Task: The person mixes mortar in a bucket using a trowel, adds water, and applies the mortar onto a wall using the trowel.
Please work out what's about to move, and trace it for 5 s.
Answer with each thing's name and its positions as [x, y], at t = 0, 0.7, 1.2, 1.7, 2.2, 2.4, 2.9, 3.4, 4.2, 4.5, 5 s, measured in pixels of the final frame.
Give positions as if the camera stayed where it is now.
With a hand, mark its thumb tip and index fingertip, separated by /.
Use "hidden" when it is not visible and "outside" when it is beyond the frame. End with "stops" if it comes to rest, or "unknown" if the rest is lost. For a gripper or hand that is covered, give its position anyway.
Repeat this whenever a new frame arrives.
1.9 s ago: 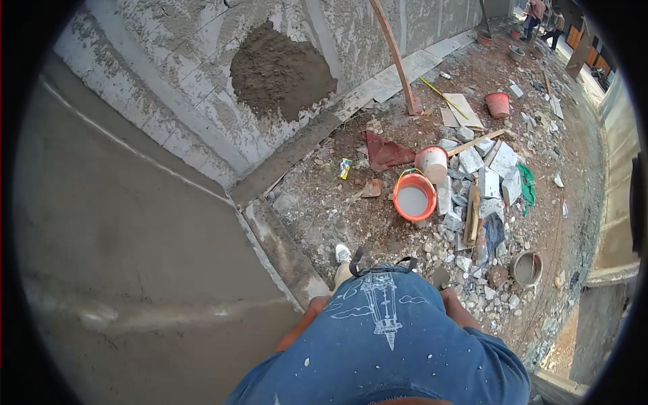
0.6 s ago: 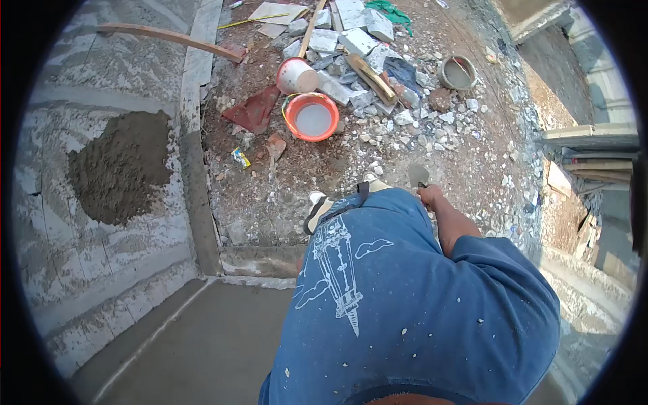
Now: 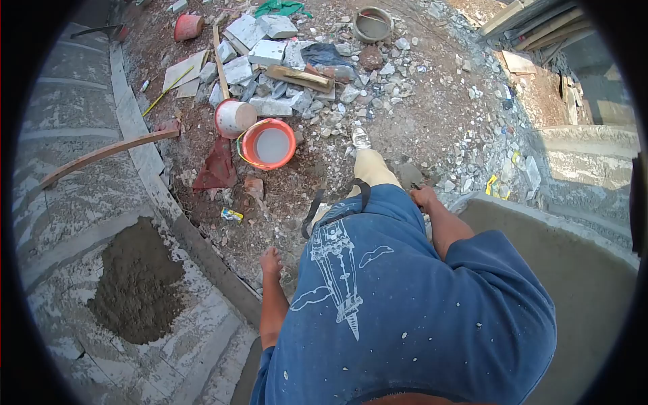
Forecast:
metal trowel with black handle: [411, 179] [379, 48] [361, 34] [339, 15] [246, 132] [212, 201] [197, 201] [201, 171] [224, 203] [216, 178] [228, 182]
grey mortar bucket with yellow handle: [372, 25] [372, 25] [372, 25] [352, 39] [279, 177] [241, 228] [216, 203] [218, 178] [227, 181] stops
left hand: [273, 246]/[275, 247] [341, 153]/[341, 159] [354, 129]/[360, 136] [368, 184]/[380, 179] [345, 271]/[357, 261] [344, 294]/[355, 289] [299, 301]/[312, 301] [260, 313]/[267, 317] [238, 248]/[239, 241] [249, 239]/[249, 235] [249, 236]/[248, 233]
right hand: [410, 194]/[413, 196] [385, 53]/[388, 52] [372, 34]/[373, 34] [350, 26]/[352, 27] [254, 153]/[259, 153] [218, 216]/[222, 216] [195, 218]/[201, 216] [194, 189]/[199, 189] [222, 214]/[226, 206] [218, 185]/[217, 180] [230, 193]/[227, 188]

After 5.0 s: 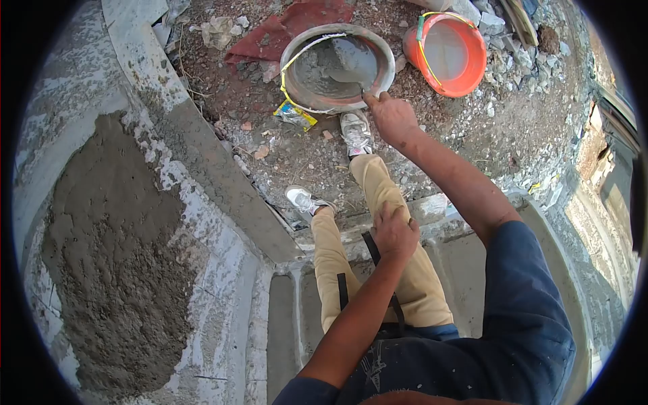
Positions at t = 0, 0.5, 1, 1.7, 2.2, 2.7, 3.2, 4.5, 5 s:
metal trowel with black handle: [358, 77] [336, 62] [361, 81] [363, 93] [363, 93] [363, 93] [363, 93] [335, 74] [337, 89]
clear plastic cup: hidden hidden hidden [449, 55] [423, 70] [452, 53] [447, 50] stops
left hand: [412, 221]/[399, 208] [417, 217]/[407, 207] [422, 212]/[411, 201] stops
right hand: [379, 113]/[368, 96] [343, 74]/[338, 75] [372, 96]/[374, 97] [441, 70]/[446, 68] [444, 97]/[445, 89] [458, 77]/[463, 66] [377, 120]/[380, 108] [334, 85]/[335, 82] [340, 110]/[342, 101]

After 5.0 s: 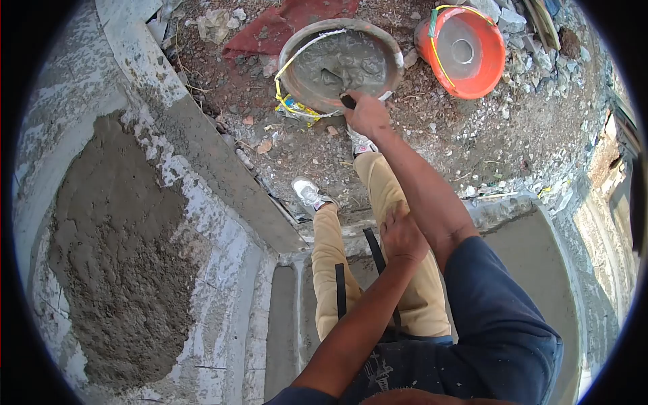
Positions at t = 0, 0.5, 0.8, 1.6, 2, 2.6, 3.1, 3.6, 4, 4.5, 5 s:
metal trowel with black handle: [340, 87] [356, 65] [332, 77] [343, 85] [330, 85] [366, 74] [367, 99] [345, 89] [346, 64] [361, 57] [368, 62]
right hand: [343, 111]/[345, 101] [379, 96]/[372, 82] [342, 101]/[342, 95] [351, 101]/[352, 91] [327, 92]/[325, 97] [379, 90]/[379, 86] [370, 110]/[377, 102] [339, 102]/[344, 104] [358, 85]/[359, 79] [373, 85]/[371, 74] [377, 91]/[379, 81]

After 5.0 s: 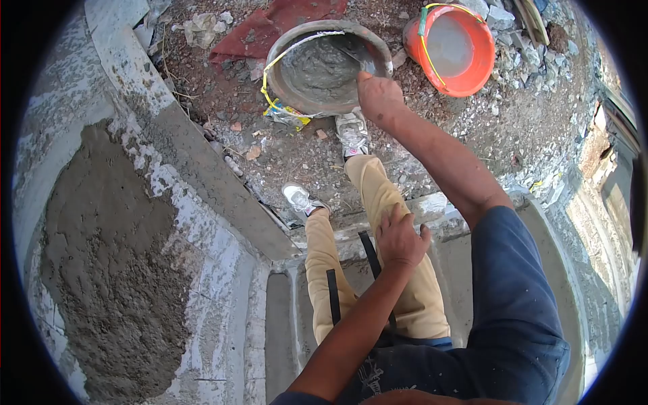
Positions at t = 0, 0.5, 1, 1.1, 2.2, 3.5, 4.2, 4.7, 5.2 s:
metal trowel with black handle: [357, 63] [349, 75] [357, 94] [345, 95] [349, 87] [359, 83] [357, 70] [354, 53] [353, 71]
right hand: [367, 92]/[369, 82] [366, 95]/[367, 89] [365, 106]/[368, 102] [352, 109]/[355, 102] [362, 102]/[363, 96] [366, 104]/[371, 89] [357, 94]/[359, 94] [363, 74]/[363, 69] [360, 92]/[361, 88]

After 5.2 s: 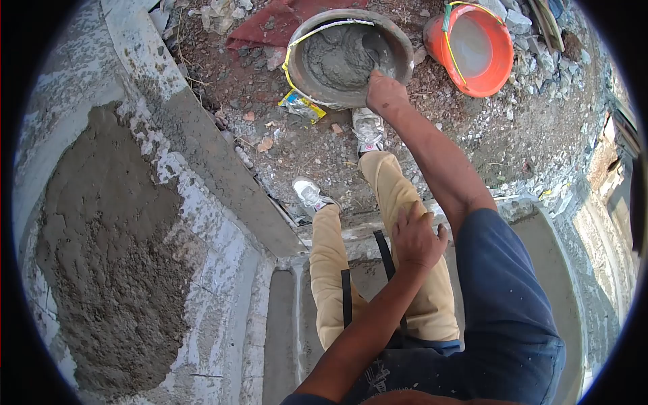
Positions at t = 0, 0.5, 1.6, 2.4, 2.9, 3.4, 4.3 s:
metal trowel with black handle: [375, 63] [361, 64] [368, 100] hidden [251, 289] [372, 54] [360, 92]
left hand: [438, 228]/[428, 215] [439, 229]/[429, 216] [350, 250]/[328, 240] outside outside [347, 312]/[328, 304] [328, 303]/[319, 303]
right hand: [381, 84]/[382, 81] [375, 91]/[375, 86] [384, 142]/[372, 121] unknown

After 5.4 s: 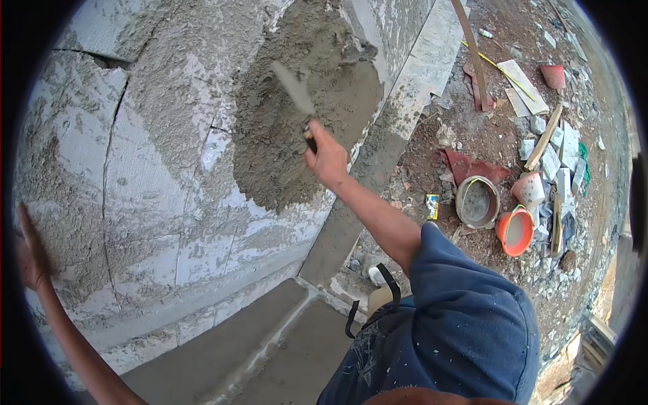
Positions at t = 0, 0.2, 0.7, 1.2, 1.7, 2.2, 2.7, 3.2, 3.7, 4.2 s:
metal trowel with black handle: [303, 108] [298, 198] [308, 66] [306, 86] [317, 60] [355, 86] [356, 72] [317, 96] [484, 214] [468, 206]
right hand: [317, 150]/[324, 126] [316, 230]/[311, 206] [293, 91]/[302, 85] [305, 122]/[316, 108] [298, 81]/[307, 81] [338, 100]/[344, 98] [341, 83]/[345, 84] [315, 122]/[322, 117] [482, 225]/[487, 220] [467, 209]/[471, 207]

